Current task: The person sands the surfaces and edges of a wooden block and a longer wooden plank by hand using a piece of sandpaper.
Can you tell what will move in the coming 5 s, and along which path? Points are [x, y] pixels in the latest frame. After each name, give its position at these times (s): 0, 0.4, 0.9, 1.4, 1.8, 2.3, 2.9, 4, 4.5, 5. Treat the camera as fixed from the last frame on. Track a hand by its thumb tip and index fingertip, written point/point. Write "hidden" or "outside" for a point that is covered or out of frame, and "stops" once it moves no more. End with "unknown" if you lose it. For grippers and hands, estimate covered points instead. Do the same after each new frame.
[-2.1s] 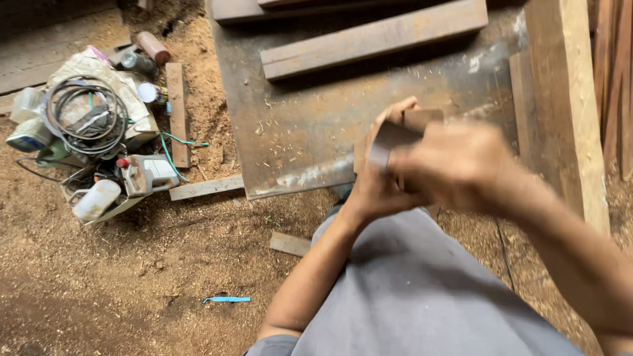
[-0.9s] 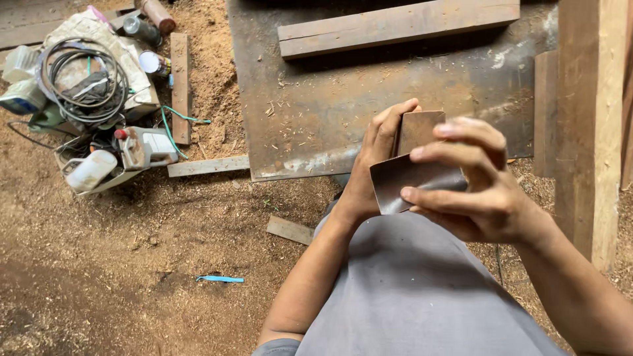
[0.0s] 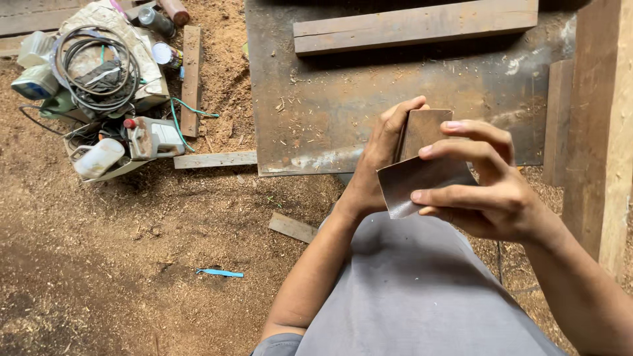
brown wooden plank: [425, 136] [423, 137] [421, 159] [428, 186] [438, 176] [439, 183] [433, 172] [427, 146] [418, 156] [386, 183]
dark piece of sandpaper: [420, 182] [430, 170] [435, 103] [422, 144] [446, 119] [438, 140] [446, 119] [408, 189] [451, 100] [419, 154]
left hand: [444, 189]/[414, 101] [446, 201]/[414, 105] [442, 194]/[422, 104] [446, 201]/[448, 139] [458, 195]/[445, 116] [457, 202]/[460, 113] [445, 200]/[449, 123] [434, 188]/[425, 104] [435, 196]/[413, 109] [415, 196]/[425, 149]
right hand: [421, 211]/[425, 199] [434, 188]/[430, 178] [428, 145]/[434, 148] [426, 163]/[432, 160] [439, 162]/[445, 153] [442, 175]/[446, 162] [435, 163]/[441, 162] [419, 201]/[416, 195] [433, 149]/[435, 153] [426, 164]/[428, 159]

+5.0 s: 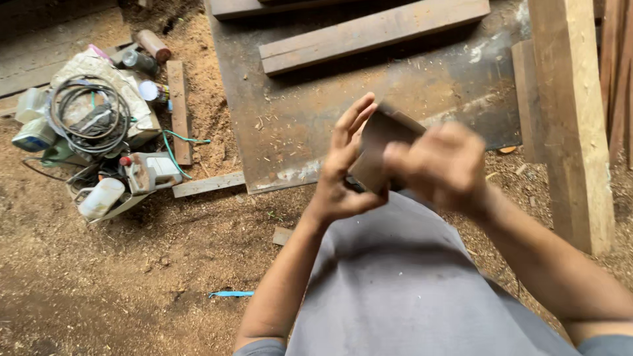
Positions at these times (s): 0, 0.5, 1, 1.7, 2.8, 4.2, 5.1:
brown wooden plank: [358, 178] [369, 139] [355, 150] [364, 149] [357, 152] [369, 128] [365, 139]
dark piece of sandpaper: [386, 146] [418, 96] [388, 124] [393, 136] [395, 144] [412, 117] [413, 140]
left hand: [389, 188]/[386, 141] [387, 162]/[360, 121] [388, 167]/[366, 128] [398, 158]/[377, 128] [386, 167]/[369, 130] [377, 158]/[359, 113] [377, 167]/[359, 124]
right hand: [394, 156]/[395, 150] [425, 123]/[426, 124] [383, 159]/[390, 149] [411, 170]/[400, 153] [404, 181]/[360, 117] [417, 164]/[397, 83] [404, 183]/[409, 105]

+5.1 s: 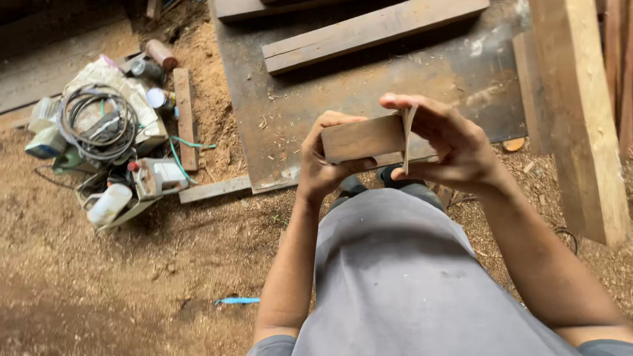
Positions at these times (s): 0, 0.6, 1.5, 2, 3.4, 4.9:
brown wooden plank: [363, 138] [384, 127] [393, 122] [393, 122] [373, 132] [374, 153]
dark piece of sandpaper: [408, 136] [407, 128] [399, 133] [392, 132] [374, 142] [377, 149]
left hand: [375, 165]/[357, 124] [374, 103]/[365, 107] [381, 88]/[373, 108] [379, 88]/[370, 105] [356, 105]/[350, 122] [367, 131]/[357, 146]
right hand: [401, 179]/[404, 103] [397, 170]/[408, 96] [400, 162]/[396, 96] [390, 162]/[386, 100] [383, 170]/[366, 111] [377, 181]/[363, 124]

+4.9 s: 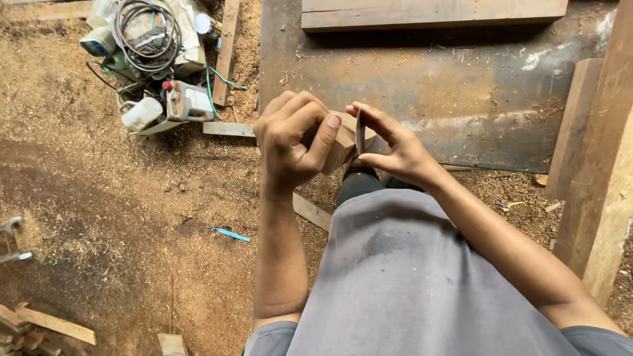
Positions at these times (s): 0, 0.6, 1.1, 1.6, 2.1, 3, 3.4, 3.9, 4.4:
brown wooden plank: [339, 138] [336, 111] [335, 128] [355, 120] [341, 124] [369, 123] [361, 129] [352, 91] [355, 136]
dark piece of sandpaper: [360, 133] [362, 113] [361, 120] [377, 134] [360, 136] [404, 112] [390, 111] [395, 113] [386, 134]
left hand: [335, 113]/[324, 126] [322, 77]/[320, 90] [372, 145]/[347, 82] [381, 140]/[375, 100] [362, 147]/[356, 108] [379, 171]/[415, 81] [372, 173]/[409, 45] [373, 120]/[352, 53] [370, 161]/[358, 117]
right hand: [352, 166]/[351, 103] [354, 144]/[370, 77] [355, 160]/[358, 93] [375, 176]/[362, 89] [361, 178]/[335, 95] [407, 153]/[383, 67] [401, 143]/[385, 77] [372, 147]/[403, 73] [382, 162]/[391, 89]

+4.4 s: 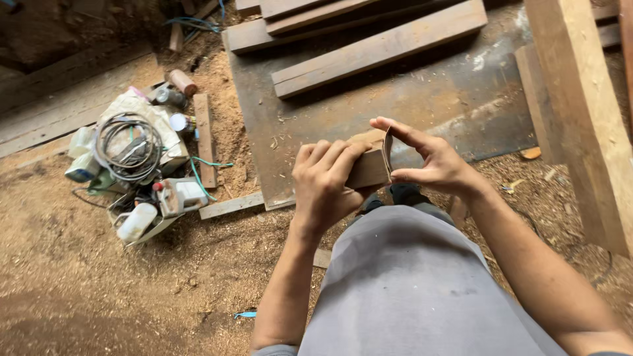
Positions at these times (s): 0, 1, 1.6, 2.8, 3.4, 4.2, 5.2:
brown wooden plank: [366, 161] [356, 157] [360, 160] [369, 159] [359, 172] [354, 166] [386, 155]
dark piece of sandpaper: [388, 154] [339, 191] [345, 201] [356, 168] [370, 152] [312, 177] [361, 176]
left hand: [384, 179]/[365, 144] [338, 195]/[315, 176] [342, 195]/[318, 175] [367, 185]/[335, 173] [367, 192]/[331, 175] [328, 195]/[302, 186] [374, 184]/[350, 179]
right hand: [391, 179]/[380, 117] [353, 211]/[319, 159] [363, 222]/[328, 167] [371, 190]/[354, 163] [368, 157]/[360, 145] [322, 193]/[315, 177] [379, 180]/[365, 167]

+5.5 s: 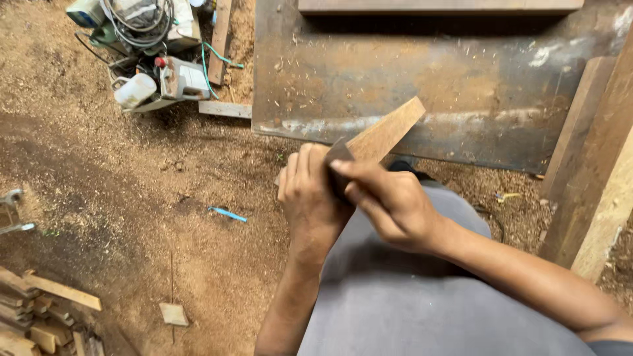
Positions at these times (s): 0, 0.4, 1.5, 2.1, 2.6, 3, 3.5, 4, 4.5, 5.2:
brown wooden plank: [378, 140] [379, 135] [326, 138] [316, 137] [322, 147] [321, 148] [337, 133] [314, 149] [334, 129] [326, 138]
dark piece of sandpaper: [339, 164] [339, 148] [349, 108] [334, 122] [331, 146] [325, 141] [304, 158] [330, 140] [313, 162] [342, 153]
left hand: [351, 166]/[332, 154] [359, 159]/[327, 149] [327, 160]/[294, 130] [321, 160]/[283, 134] [320, 170]/[289, 140] [319, 172]/[289, 140] [310, 161]/[287, 138] [310, 170]/[284, 137] [315, 161]/[297, 133] [315, 166]/[296, 136]
right hand: [358, 180]/[350, 160] [362, 164]/[353, 145] [353, 110]/[352, 101] [355, 139]/[347, 129] [337, 170]/[333, 133] [323, 173]/[313, 113] [312, 185]/[301, 125] [320, 174]/[314, 115] [325, 190]/[312, 126] [347, 175]/[335, 120]

